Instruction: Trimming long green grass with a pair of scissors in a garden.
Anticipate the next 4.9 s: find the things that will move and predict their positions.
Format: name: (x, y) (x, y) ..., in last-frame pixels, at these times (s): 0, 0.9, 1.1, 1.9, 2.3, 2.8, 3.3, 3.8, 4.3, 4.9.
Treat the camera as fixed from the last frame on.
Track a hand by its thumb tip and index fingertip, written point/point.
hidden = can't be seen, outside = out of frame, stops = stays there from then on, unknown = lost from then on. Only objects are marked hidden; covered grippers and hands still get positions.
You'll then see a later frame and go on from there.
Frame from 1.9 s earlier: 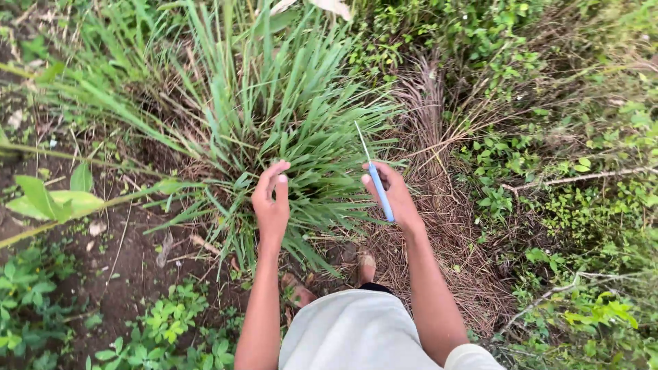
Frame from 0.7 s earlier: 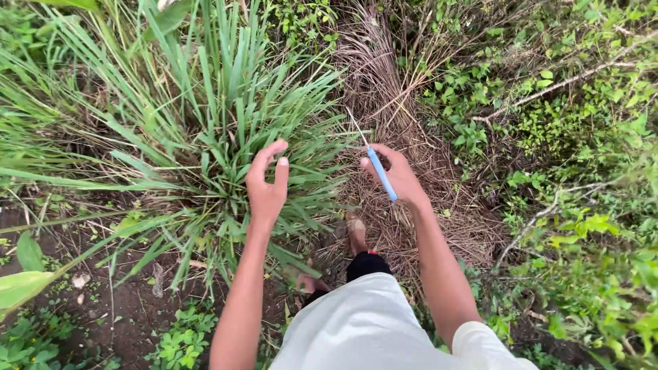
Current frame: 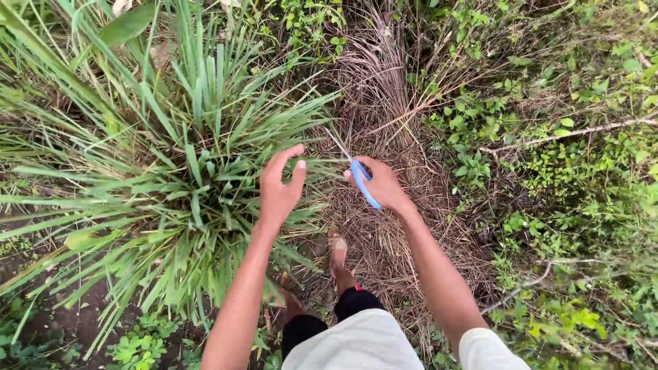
blue-handled scissors: (355, 165) (338, 155) (339, 156) (340, 197) (314, 241) (317, 268) (346, 241) (360, 219) (353, 213) (346, 206)
left hand: (301, 164)/(300, 148) (307, 157)/(306, 143) (306, 158)/(305, 145) (240, 204)/(243, 184) (195, 256)/(201, 232) (202, 282)/(207, 258) (260, 242)/(264, 223) (305, 216)/(307, 201) (317, 204)/(318, 189) (316, 204)/(317, 190)
right hand: (344, 176)/(350, 164) (329, 160)/(336, 157) (329, 162)/(334, 158) (326, 207)/(327, 192) (299, 252)/(302, 234) (301, 280)/(308, 260) (331, 253)/(341, 234) (347, 229)/(359, 216) (342, 222)/(354, 207) (336, 214)/(346, 203)

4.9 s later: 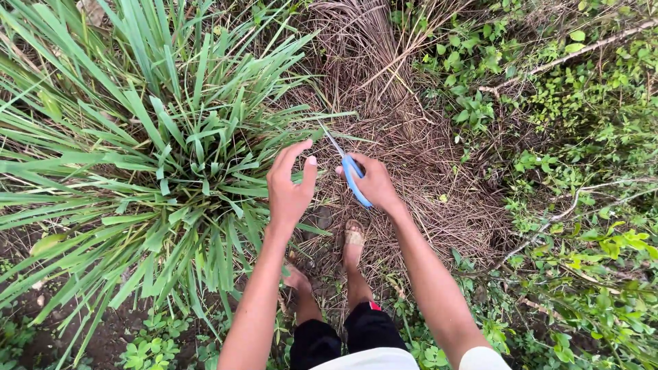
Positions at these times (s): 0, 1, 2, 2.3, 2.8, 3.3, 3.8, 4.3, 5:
blue-handled scissors: (345, 160) (360, 169) (278, 231) (237, 232) (219, 200) (213, 189) (202, 191) (218, 196) (321, 215)
left hand: (310, 160)/(308, 143) (265, 203)/(262, 178) (144, 345)/(136, 320) (102, 318)/(93, 292) (131, 239)/(117, 217) (141, 212)/(130, 192) (142, 217)/(132, 196) (122, 228)/(116, 204) (156, 264)/(159, 230)
right hand: (336, 170)/(345, 157) (346, 189)/(344, 167) (274, 258)/(265, 215) (230, 255)/(226, 214) (211, 219)/(222, 184) (202, 208)/(217, 176) (196, 207)/(203, 190) (203, 215)/(215, 189) (303, 235)/(306, 199)

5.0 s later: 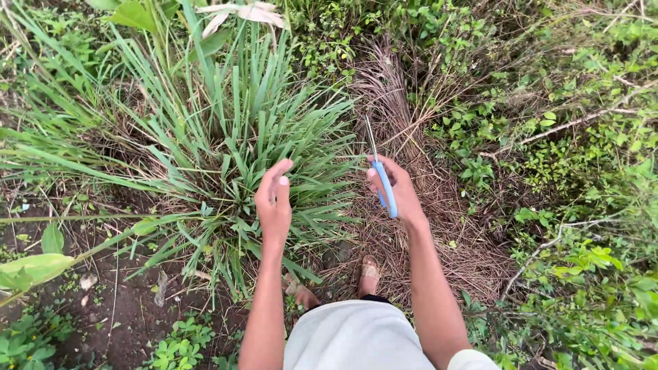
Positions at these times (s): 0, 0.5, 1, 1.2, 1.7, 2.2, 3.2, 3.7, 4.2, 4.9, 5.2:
blue-handled scissors: (377, 164) (397, 179) (401, 156) (395, 140) (375, 126) (369, 123) (385, 122) (372, 132) (376, 142) (358, 124) (352, 123)
left hand: (284, 177)/(286, 161) (301, 182)/(304, 169) (324, 140)/(326, 126) (334, 121)/(334, 109) (349, 103)/(346, 93) (350, 111)/(346, 101) (327, 125)/(325, 113) (284, 155)/(285, 141) (292, 153)/(291, 140) (312, 117)/(308, 104) (314, 115)/(310, 104)
right hand: (367, 174)/(367, 158) (387, 186)/(389, 176) (392, 160)/(398, 148) (387, 145)/(393, 135) (371, 131)/(374, 122) (363, 127)/(365, 120) (376, 129)/(375, 118) (363, 141)/(362, 128) (366, 151)/(366, 139) (352, 131)/(356, 123) (345, 129)/(351, 126)

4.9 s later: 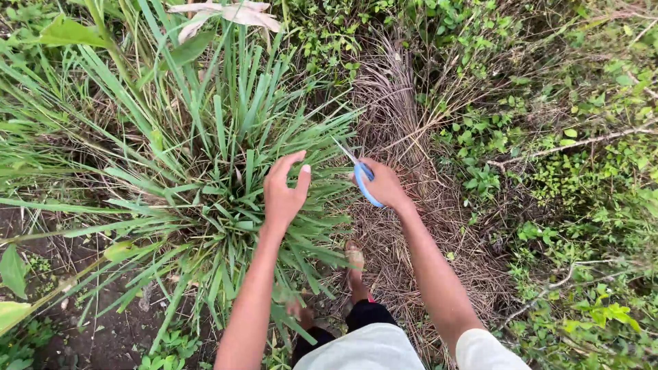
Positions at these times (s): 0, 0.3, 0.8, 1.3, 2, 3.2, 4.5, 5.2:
blue-handled scissors: (359, 166) (352, 163) (345, 163) (348, 173) (357, 247) (389, 216) (380, 210) (378, 231)
left hand: (305, 169)/(302, 153) (307, 165)/(304, 151) (308, 169)/(304, 154) (286, 191)/(285, 176) (274, 244)/(280, 229) (349, 207)/(346, 193) (341, 204)/(338, 190) (297, 235)/(298, 218)
right hand: (351, 176)/(356, 163) (344, 172)/(352, 165) (337, 172)/(343, 159) (338, 181)/(345, 170) (343, 258)/(350, 239) (379, 225)/(385, 216) (372, 217)/(378, 204) (365, 244)/(368, 225)

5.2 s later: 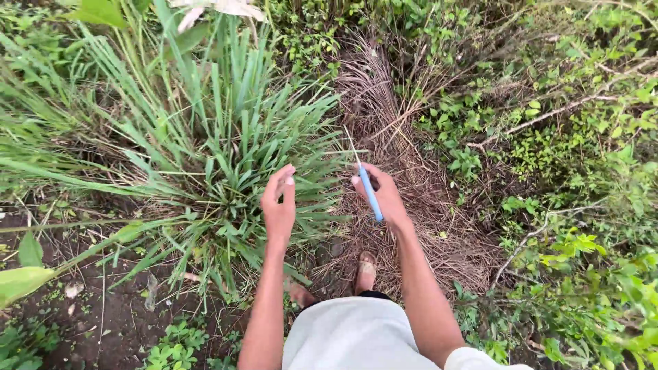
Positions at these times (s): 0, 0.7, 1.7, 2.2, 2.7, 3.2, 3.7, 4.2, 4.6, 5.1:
blue-handled scissors: (362, 171) (352, 190) (307, 147) (301, 139) (299, 141) (315, 148) (338, 166) (322, 179) (322, 175) (321, 105)
left hand: (291, 180)/(290, 167) (273, 193)/(274, 177) (264, 151)/(257, 140) (267, 143)/(262, 133) (268, 144)/(263, 134) (258, 161)/(257, 150) (249, 181)/(252, 169) (226, 196)/(228, 180) (237, 176)/(239, 162) (268, 102)/(263, 92)
right hand: (351, 181)/(353, 168) (340, 200)/(347, 185) (298, 158)/(310, 149) (292, 148)/(303, 135) (291, 147)/(302, 144) (306, 158)/(309, 149) (326, 176)/(328, 163) (311, 188)/(315, 174) (311, 183)/(322, 168) (312, 113)/(321, 110)

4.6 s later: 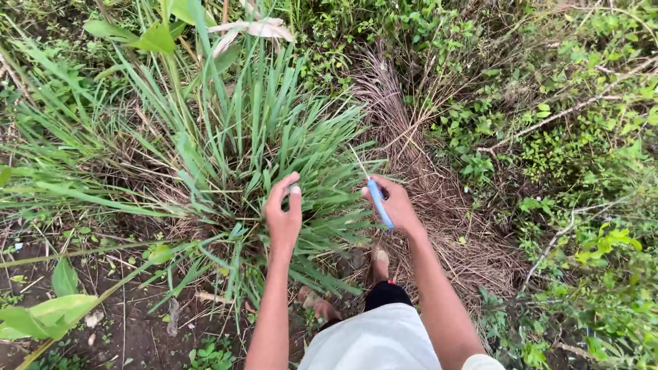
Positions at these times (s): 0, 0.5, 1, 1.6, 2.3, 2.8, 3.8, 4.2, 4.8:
blue-handled scissors: (371, 183) (361, 115) (347, 107) (345, 112) (323, 150) (318, 183) (269, 132) (264, 131) (247, 137)
left hand: (295, 190)/(294, 176) (316, 116)/(310, 107) (320, 109)/(313, 101) (316, 113)/(311, 106) (253, 196)/(255, 187) (224, 238)/(225, 226) (229, 135)/(221, 130) (224, 137)/(212, 131) (221, 141)/(212, 131)
right hand: (362, 192)/(369, 176) (353, 123)/(359, 120) (342, 114)/(343, 108) (340, 119)/(343, 117) (318, 163)/(315, 153) (312, 198)/(310, 185) (264, 143)/(276, 141) (258, 144)/(267, 138) (241, 150)/(247, 138)

